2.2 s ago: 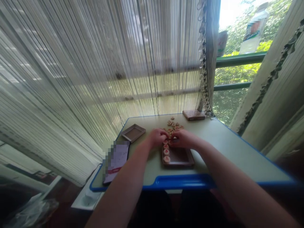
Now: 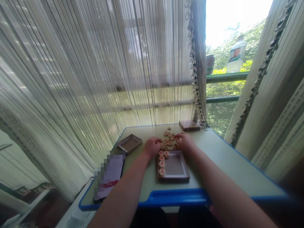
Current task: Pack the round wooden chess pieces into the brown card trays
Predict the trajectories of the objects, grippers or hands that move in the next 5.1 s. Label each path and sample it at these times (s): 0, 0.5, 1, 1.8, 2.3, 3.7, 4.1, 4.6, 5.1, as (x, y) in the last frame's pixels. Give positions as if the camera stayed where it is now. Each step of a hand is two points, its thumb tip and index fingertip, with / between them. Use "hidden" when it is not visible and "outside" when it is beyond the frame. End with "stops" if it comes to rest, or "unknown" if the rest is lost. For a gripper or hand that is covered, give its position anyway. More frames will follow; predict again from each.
round wooden chess piece: hidden hidden hidden (168, 139) (168, 141) (169, 135) (173, 142) (170, 159) (170, 161)
left hand: (159, 142)/(162, 142) (163, 137)/(166, 137) (165, 141)/(166, 140) (166, 141)/(167, 140) (167, 140)/(167, 141) (168, 136)/(168, 135) (164, 143)/(167, 142) (161, 152)/(163, 152) (160, 153)/(163, 153)
right hand: (177, 137)/(175, 137) (170, 141)/(167, 140) (170, 140)/(169, 140) (171, 141)/(170, 141) (170, 141)/(170, 142) (170, 139)/(169, 136) (172, 149)/(173, 145) (171, 164)/(171, 160) (169, 164)/(170, 161)

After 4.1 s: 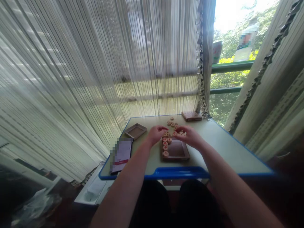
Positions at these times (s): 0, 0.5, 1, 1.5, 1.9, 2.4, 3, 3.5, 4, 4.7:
round wooden chess piece: (175, 130) (171, 146) stops
left hand: (166, 131)/(169, 131) (163, 139)/(166, 139) (163, 140)/(165, 140) (163, 140)/(165, 140) (163, 140)/(165, 140) (163, 140)/(165, 140) (163, 140)/(165, 140) (163, 139)/(164, 137) (164, 129)/(163, 128) (173, 124)/(175, 124)
right hand: (174, 136)/(174, 133) (172, 149)/(173, 146) (171, 149)/(172, 147) (170, 148)/(171, 147) (171, 147)/(171, 147) (171, 147)/(171, 146) (171, 146)/(172, 146) (179, 138)/(177, 138) (182, 134)/(179, 133) (180, 125)/(179, 125)

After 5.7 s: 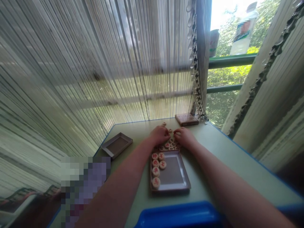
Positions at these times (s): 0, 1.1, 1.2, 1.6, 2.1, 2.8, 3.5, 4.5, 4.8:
round wooden chess piece: (170, 132) (168, 132) (168, 131) (164, 134) (160, 139) (162, 158) stops
left hand: (170, 136)/(169, 135) (169, 135)/(168, 132) (169, 135)/(167, 132) (165, 139)/(162, 133) (161, 143)/(159, 138) (157, 159)/(161, 156) (153, 156)/(156, 154) (153, 143)/(151, 141) (152, 141)/(151, 140)
right hand: (175, 134)/(174, 133) (170, 133)/(168, 132) (169, 134)/(167, 132) (166, 135)/(164, 132) (162, 145)/(161, 138) (167, 165)/(166, 159) (173, 153)/(174, 149) (186, 139)/(182, 135) (186, 145)/(184, 143)

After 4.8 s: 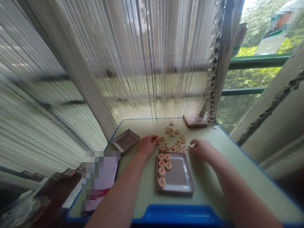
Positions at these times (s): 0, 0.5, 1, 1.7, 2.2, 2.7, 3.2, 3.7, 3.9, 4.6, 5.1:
round wooden chess piece: (190, 148) (189, 145) (170, 163) (168, 165) stops
round wooden chess piece: hidden hidden hidden hidden hidden hidden hidden (155, 145) (154, 144) (154, 143) (168, 157)
left hand: (158, 140)/(158, 138) (158, 144)/(158, 138) (167, 161)/(168, 158) (163, 161)/(166, 160) (157, 156)/(162, 154) (154, 155)/(161, 152) (152, 151)/(160, 144) (156, 149)/(157, 144) (156, 149)/(156, 144) (156, 145)/(156, 142) (170, 162)/(168, 153)
right hand: (191, 148)/(190, 145) (188, 144)/(188, 143) (173, 170)/(172, 166) (169, 169)/(170, 166) (175, 169)/(172, 163) (176, 167)/(172, 162) (180, 164)/(174, 159) (180, 162)/(175, 159) (181, 160)/(175, 157) (177, 154)/(175, 150) (173, 165)/(171, 158)

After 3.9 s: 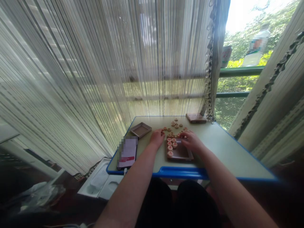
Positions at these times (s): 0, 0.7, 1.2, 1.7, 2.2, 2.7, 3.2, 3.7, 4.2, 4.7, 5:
round wooden chess piece: (162, 132) (163, 130) (174, 136) (179, 142) (177, 150) stops
left hand: (164, 134)/(164, 131) (165, 131)/(165, 130) (176, 139)/(174, 133) (170, 141)/(172, 137) (171, 144)/(173, 145) (171, 144)/(173, 146) (171, 143)/(173, 144) (171, 143)/(173, 145) (166, 135)/(169, 134) (163, 127)/(163, 124) (165, 129)/(163, 127)
right hand: (184, 140)/(180, 138) (181, 136)/(179, 134) (178, 140)/(177, 136) (180, 147)/(180, 144) (178, 152)/(178, 149) (177, 152)/(179, 151) (177, 150)/(177, 150) (177, 150)/(177, 150) (179, 141)/(177, 139) (168, 128)/(167, 126) (166, 128)/(166, 127)

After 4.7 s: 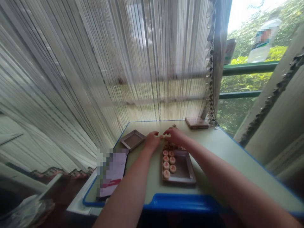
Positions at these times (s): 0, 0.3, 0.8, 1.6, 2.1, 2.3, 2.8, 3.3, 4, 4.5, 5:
round wooden chess piece: (161, 137) (162, 136) (161, 134) (167, 133) (175, 155) (174, 162) (173, 165) (174, 164) (173, 165) stops
left hand: (159, 136)/(159, 132) (162, 138)/(160, 136) (162, 135)/(161, 134) (166, 136)/(167, 132) (169, 157)/(172, 154) (172, 165)/(172, 161) (170, 169)/(174, 169) (168, 165)/(173, 164) (164, 162)/(168, 160) (163, 161)/(168, 160) (165, 150)/(169, 147)
right hand: (164, 138)/(164, 134) (162, 137)/(162, 136) (161, 135)/(162, 134) (168, 135)/(168, 133) (177, 162)/(178, 158) (175, 169)/(177, 164) (174, 173)/(177, 166) (176, 171)/(178, 167) (175, 171)/(178, 171) (176, 170)/(178, 170) (180, 156)/(176, 154)

